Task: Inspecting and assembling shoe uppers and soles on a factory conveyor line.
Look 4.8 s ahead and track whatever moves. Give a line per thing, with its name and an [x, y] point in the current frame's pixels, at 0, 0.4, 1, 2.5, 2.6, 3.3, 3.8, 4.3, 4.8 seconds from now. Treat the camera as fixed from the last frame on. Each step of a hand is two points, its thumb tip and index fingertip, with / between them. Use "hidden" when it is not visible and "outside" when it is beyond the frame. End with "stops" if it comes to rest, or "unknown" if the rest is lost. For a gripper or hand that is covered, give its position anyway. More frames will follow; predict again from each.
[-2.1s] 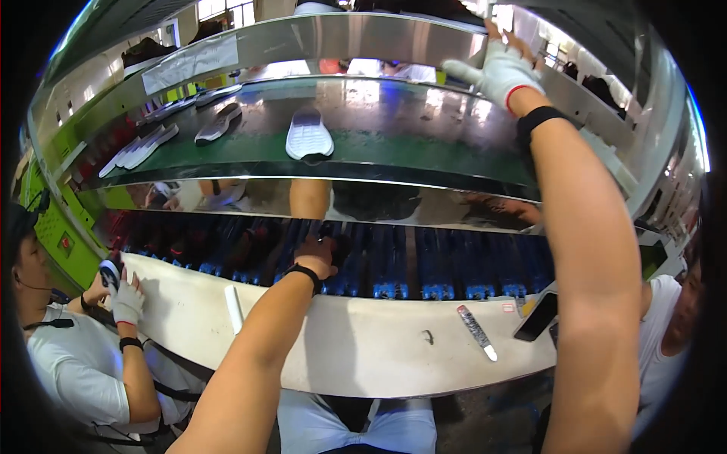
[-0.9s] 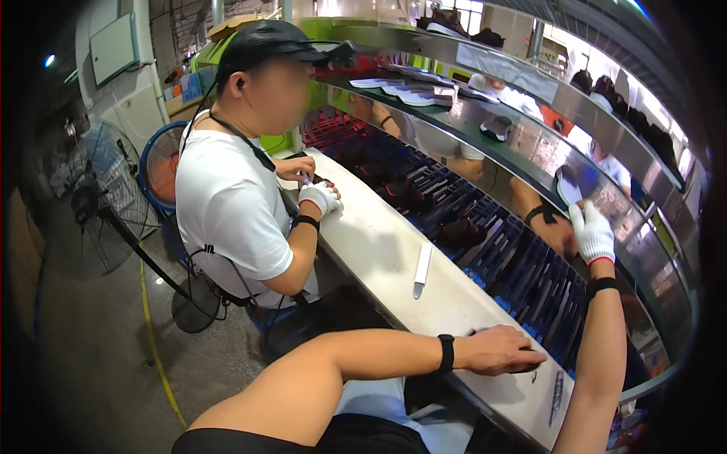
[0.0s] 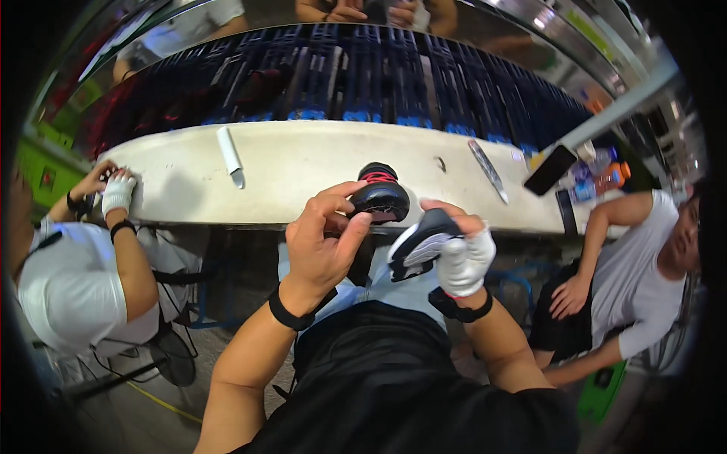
black shoe upper with red laces: [379, 193] [394, 206] [384, 208] [319, 223] [319, 221] [413, 202] [411, 216] [382, 215] [344, 177]
white and black shoe sole: [420, 244] [403, 243] [387, 242] [334, 247] [334, 244] [425, 236] [425, 254] [396, 242] [394, 176]
left hand: [368, 218]/[355, 200] [392, 250]/[370, 235] [376, 251]/[349, 238] [324, 250]/[287, 205] [324, 250]/[289, 207] [419, 245]/[400, 228] [413, 262]/[401, 245] [349, 240]/[355, 204] [349, 208]/[334, 156]
right hand: [451, 244]/[440, 220] [403, 257]/[419, 237] [387, 253]/[409, 244] [338, 248]/[351, 234] [339, 247]/[354, 234] [407, 258]/[437, 200] [413, 280]/[436, 232] [487, 182]/[441, 180] [423, 154]/[407, 134]

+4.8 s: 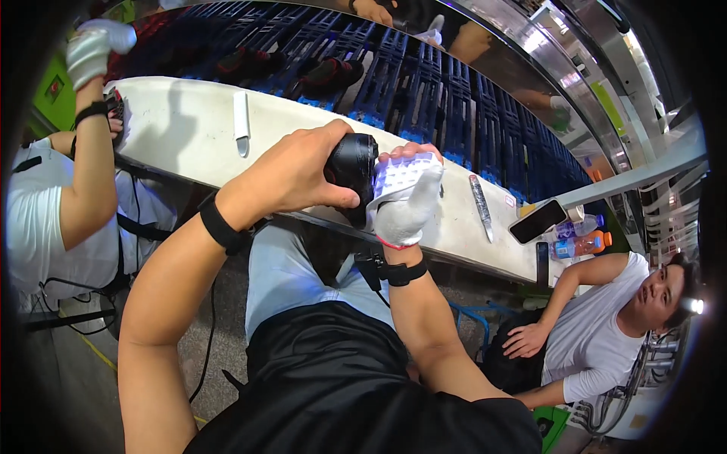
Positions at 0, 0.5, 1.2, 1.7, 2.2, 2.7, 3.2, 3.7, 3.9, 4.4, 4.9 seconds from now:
black shoe upper with red laces: [352, 170] [416, 185] [365, 241] [319, 211] [332, 213] [421, 225] [447, 220] [434, 217] [432, 217] [442, 216] hidden
white and black shoe sole: [400, 182] [439, 186] [359, 282] [344, 232] [349, 237] [404, 259] [430, 236] [414, 241] [416, 255] [426, 240] hidden
black shoe upper with red laces: [329, 76] [329, 76] [329, 76] [329, 76] [329, 76] [329, 76] [329, 76] [329, 76] [329, 76] [391, 106] [370, 160]
left hand: [348, 201]/[347, 147] [406, 212]/[405, 167] [356, 311]/[373, 230] [313, 242]/[284, 212] [322, 245]/[302, 209] [344, 168]/[338, 162] [340, 181]/[331, 180] [344, 119]/[338, 93] [329, 86]/[318, 70] [347, 90]/[345, 101] [362, 173]/[360, 139]
right hand: [434, 168]/[422, 146] [466, 178]/[434, 153] [359, 250]/[377, 211] [333, 245]/[351, 194] [368, 197]/[363, 192] [389, 254]/[456, 226] [468, 257]/[495, 229] [416, 246]/[469, 217] [393, 248]/[451, 216] [425, 245]/[473, 219] unknown

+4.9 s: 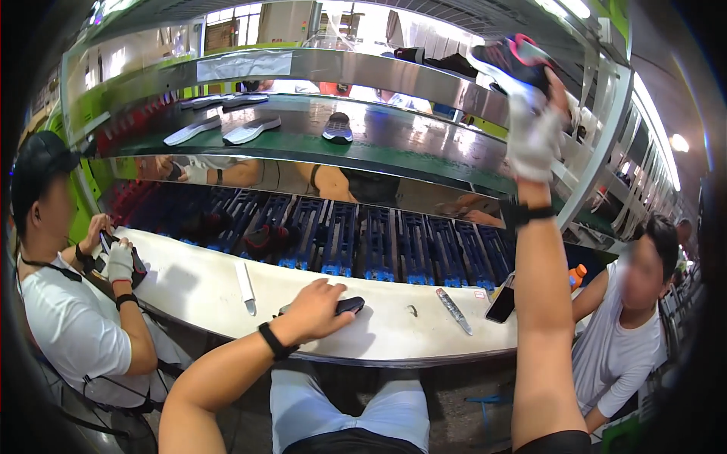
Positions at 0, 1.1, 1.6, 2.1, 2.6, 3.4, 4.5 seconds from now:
black shoe upper with red laces: [341, 306] [362, 337] [363, 336] [366, 337] [360, 340] [321, 348] [382, 343]
white and black shoe sole: [337, 127] [387, 167] [383, 362] [370, 358] [363, 354] [323, 363] [391, 362]
left hand: [345, 314]/[338, 288] [362, 348]/[370, 328] [352, 359]/[342, 352] [365, 372]/[344, 358] [360, 371]/[336, 360] [321, 374]/[305, 337] [384, 377]/[374, 364]
right hand: [509, 102]/[536, 80] [413, 196]/[419, 181] [407, 368]/[400, 353] [373, 373]/[390, 361] [370, 373]/[388, 365] [342, 379]/[356, 365] [383, 382]/[401, 337]

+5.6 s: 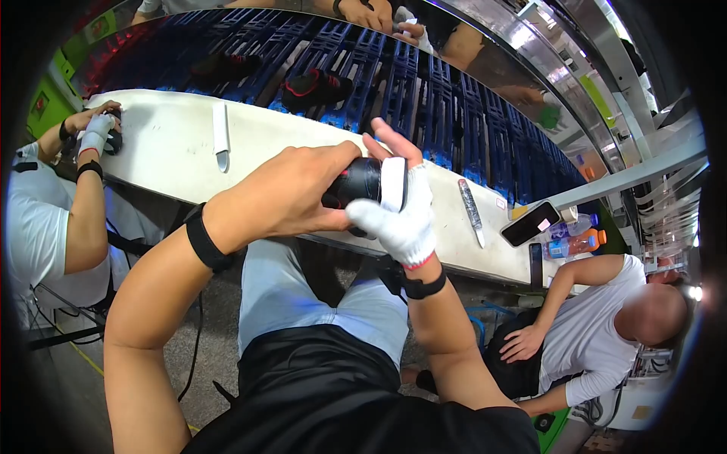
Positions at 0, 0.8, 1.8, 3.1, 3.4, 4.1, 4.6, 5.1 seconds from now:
black shoe upper with red laces: [358, 187] [421, 201] [301, 241] [430, 218] [534, 161] hidden hidden hidden
white and black shoe sole: [393, 185] [443, 197] [306, 271] [420, 242] [496, 191] hidden hidden hidden
black shoe upper with red laces: [316, 89] [316, 89] [316, 89] [289, 179] [298, 160] [405, 238] [396, 219] [380, 219]
white and black shoe sole: hidden hidden hidden outside outside outside outside [513, 99]
left hand: [340, 219]/[350, 162] [393, 220]/[408, 176] [293, 291]/[291, 229] [300, 161]/[299, 143] [333, 183]/[352, 150] [415, 277]/[449, 274] [394, 233]/[412, 206] [356, 233]/[384, 206]
right hand: [353, 203]/[386, 134] [459, 173]/[429, 153] [326, 272]/[339, 227] [425, 246]/[468, 215] [548, 224]/[588, 214] outside outside [488, 138]/[523, 141]

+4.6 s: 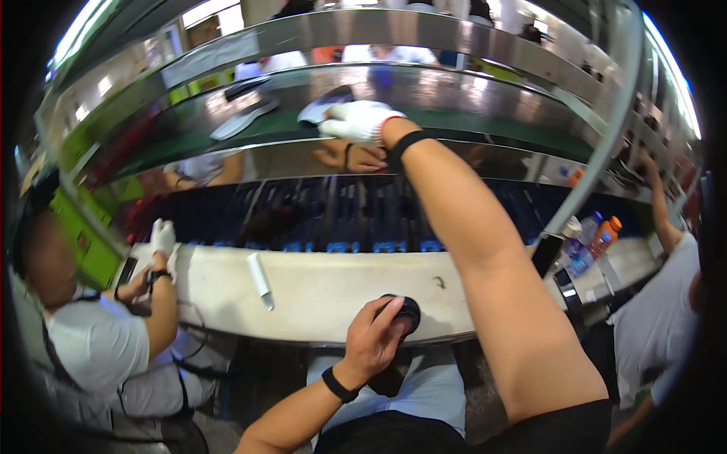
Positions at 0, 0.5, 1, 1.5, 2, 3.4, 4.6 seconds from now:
black shoe upper with red laces: [400, 314] [380, 321] [385, 324] [387, 328] [378, 320] [407, 330] [343, 303]
white and black shoe sole: [324, 108] [413, 210] [395, 354] [393, 353] [375, 341] [420, 350] [377, 291]
left hand: [405, 325]/[406, 301] [372, 334]/[381, 310] [378, 355]/[368, 347] [396, 369]/[369, 359] [366, 356]/[340, 345] [413, 363]/[403, 350] [352, 320]/[339, 278]
right hand: [322, 131]/[329, 119] [428, 233]/[451, 222] [413, 366]/[424, 340] [402, 370]/[426, 351] [376, 355]/[401, 348] [413, 374]/[436, 324] [403, 260]/[386, 252]

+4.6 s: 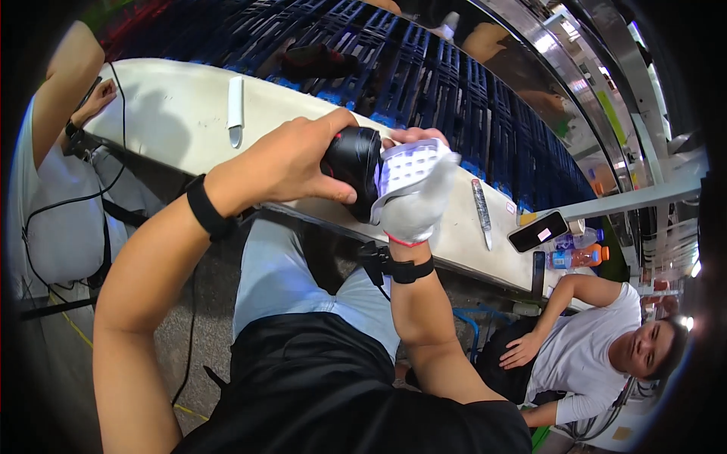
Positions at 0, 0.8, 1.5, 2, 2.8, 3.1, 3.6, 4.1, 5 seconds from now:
black shoe upper with red laces: [354, 168] [433, 238] [330, 222] [352, 210] hidden hidden hidden hidden hidden
white and black shoe sole: [407, 173] [444, 247] [332, 250] [366, 241] hidden hidden hidden hidden hidden
black shoe upper with red laces: [316, 62] [316, 62] [316, 62] [316, 62] [316, 62] [316, 62] [351, 46] [512, 207] [461, 213]
white and black shoe sole: hidden hidden hidden outside outside outside outside outside [468, 246]
left hand: [346, 195]/[352, 136] [410, 248]/[427, 207] [310, 268]/[320, 206] [311, 269]/[298, 193] [331, 187]/[311, 198] [346, 123]/[360, 111] [337, 69]/[345, 50] [383, 239]/[423, 206] [355, 218]/[347, 187]
right hand: [447, 152]/[426, 132] [458, 210]/[459, 169] [346, 256]/[373, 212] [405, 242]/[422, 181] [560, 20]/[567, 18] [511, 24]/[525, 37] [522, 17]/[532, 30] outside [478, 260]/[464, 235]

